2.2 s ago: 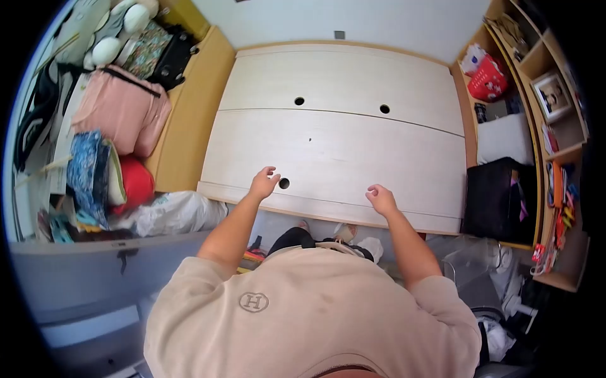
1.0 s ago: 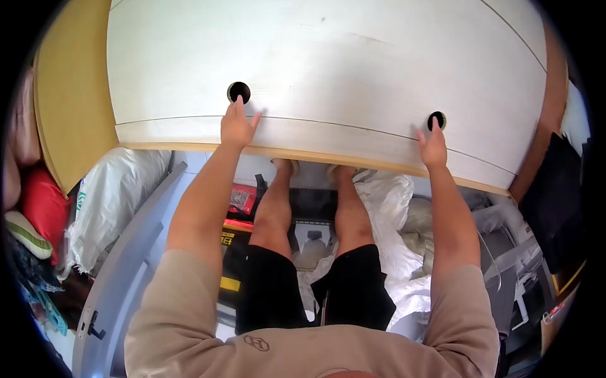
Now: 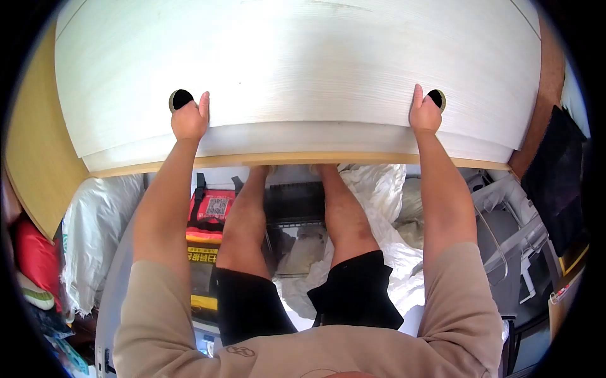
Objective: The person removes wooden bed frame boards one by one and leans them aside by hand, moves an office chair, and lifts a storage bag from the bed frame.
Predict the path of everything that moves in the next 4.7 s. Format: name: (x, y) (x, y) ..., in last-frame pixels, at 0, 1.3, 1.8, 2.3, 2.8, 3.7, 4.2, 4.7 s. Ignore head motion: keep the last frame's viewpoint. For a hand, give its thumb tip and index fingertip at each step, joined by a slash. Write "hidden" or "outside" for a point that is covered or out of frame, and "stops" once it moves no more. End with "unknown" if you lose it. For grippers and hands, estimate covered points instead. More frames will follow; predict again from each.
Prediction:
left hand: (208, 95)/(196, 115) (147, 125)/(151, 144) (153, 144)/(159, 162) (129, 215)/(138, 220) (118, 276)/(129, 277) (90, 376)/(101, 361) unknown
right hand: (416, 86)/(419, 105) (490, 128)/(479, 141) (473, 129)/(466, 136) (481, 176)/(468, 178) (481, 196)/(470, 197) (516, 251)/(499, 238) (532, 317)/(521, 290) unknown

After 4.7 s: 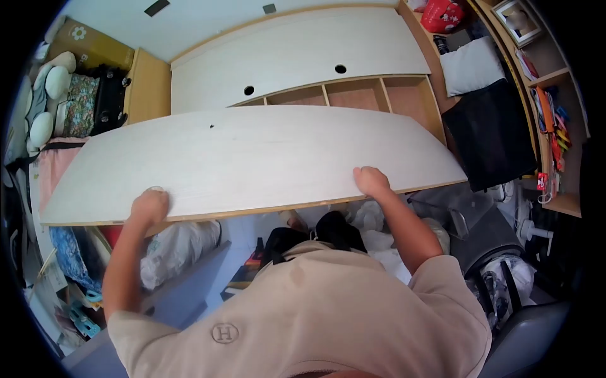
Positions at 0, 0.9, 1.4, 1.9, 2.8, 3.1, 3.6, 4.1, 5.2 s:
long white wooden bed board with two holes: (260, 159) (259, 157) (220, 163) (242, 169) (196, 175) (190, 174) (167, 180) (148, 184) (111, 128)
left hand: (167, 190)/(162, 199) (176, 187)/(174, 187) (186, 191)/(189, 191) (190, 199)/(191, 198) (189, 189)/(191, 189) (129, 204)/(134, 206) (138, 194)/(143, 194) (113, 205)/(128, 192) (79, 122)/(83, 120)
right hand: (357, 169)/(363, 177) (347, 166)/(356, 169) (327, 197)/(325, 175) (288, 200)/(281, 173) (204, 195)/(191, 180) (205, 197)/(190, 188) (177, 207)/(163, 192) (171, 202)/(171, 184) (180, 169)/(190, 157)

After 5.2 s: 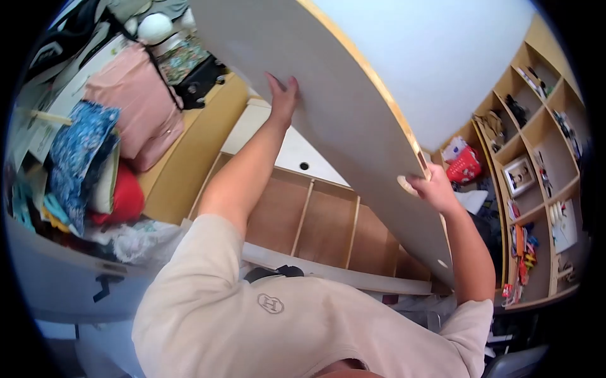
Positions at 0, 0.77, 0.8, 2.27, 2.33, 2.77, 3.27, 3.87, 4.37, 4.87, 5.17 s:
long white wooden bed board with two holes: (346, 118) (399, 114) (403, 115) hidden hidden (510, 230) (543, 178) (539, 161) (527, 199) (519, 236) (518, 239)
left hand: (289, 75)/(266, 73) (305, 106)/(316, 111) (306, 106)/(319, 111) unknown
right hand: (409, 179)/(408, 178) (460, 142)/(463, 147) (462, 142)/(465, 148) unknown

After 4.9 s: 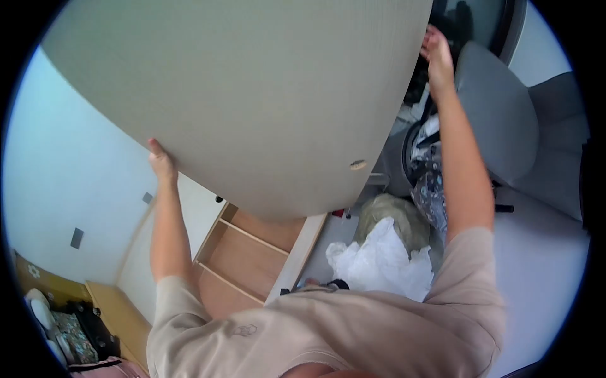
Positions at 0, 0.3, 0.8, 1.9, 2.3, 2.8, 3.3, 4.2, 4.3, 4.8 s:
long white wooden bed board with two holes: (265, 94) (278, 88) (264, 158) (289, 350) outside outside outside (493, 321) stops
left hand: (150, 142)/(166, 138) (154, 142)/(166, 133) (99, 145)/(116, 131) (102, 100)/(163, 84) (174, 111)/(253, 121) (452, 159)/(440, 168) (493, 100)/(490, 114) (487, 149)/(480, 160) (490, 153)/(482, 166) (479, 178)/(469, 188)
right hand: (431, 36)/(421, 29) (412, 96)/(406, 105) (459, 103)/(433, 97) unknown

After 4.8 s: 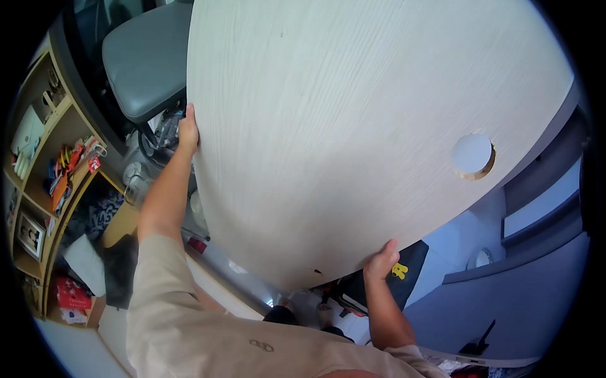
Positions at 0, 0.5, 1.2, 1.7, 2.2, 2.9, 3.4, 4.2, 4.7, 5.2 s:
long white wooden bed board with two holes: (341, 132) (337, 149) (333, 160) (339, 155) (341, 112) (350, 84) (353, 94) (309, 212) stops
left hand: (189, 104)/(199, 117) (202, 128)/(214, 135) (199, 132)/(208, 136) (218, 130)/(222, 139) (274, 225)/(257, 214) (306, 239)/(290, 227) (308, 250)/(287, 241) (256, 335)/(241, 331) outside outside
right hand: (394, 239)/(386, 234) (390, 239)/(382, 237) (384, 231)/(380, 227) (378, 234)/(373, 235) (376, 231)/(379, 227) (452, 123)/(448, 115) (458, 122)/(455, 115) (297, 296)/(277, 280) (279, 360)/(251, 357) (262, 360)/(235, 357)

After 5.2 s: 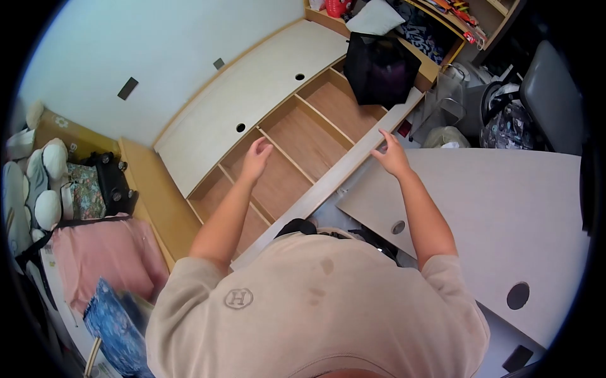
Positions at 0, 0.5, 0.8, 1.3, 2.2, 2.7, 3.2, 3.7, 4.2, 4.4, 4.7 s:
left hand: (270, 147)/(265, 139) (294, 137)/(292, 129) (325, 135)/(323, 127) (340, 127)/(334, 120) (300, 131)/(297, 126) (294, 143)/(292, 136) (344, 141)/(342, 134) (315, 114)/(308, 109) (338, 92)/(332, 85) (353, 90)/(347, 82) (369, 86)/(364, 81)
right hand: (373, 153)/(380, 131) (415, 193)/(427, 177) (432, 208)/(443, 196) (430, 208)/(437, 196) (431, 213)/(437, 202) (432, 215)/(437, 204) (409, 176)/(419, 160) (407, 168)/(417, 153) (421, 160)/(432, 147) (419, 150)/(431, 136) (411, 122)/(422, 106)

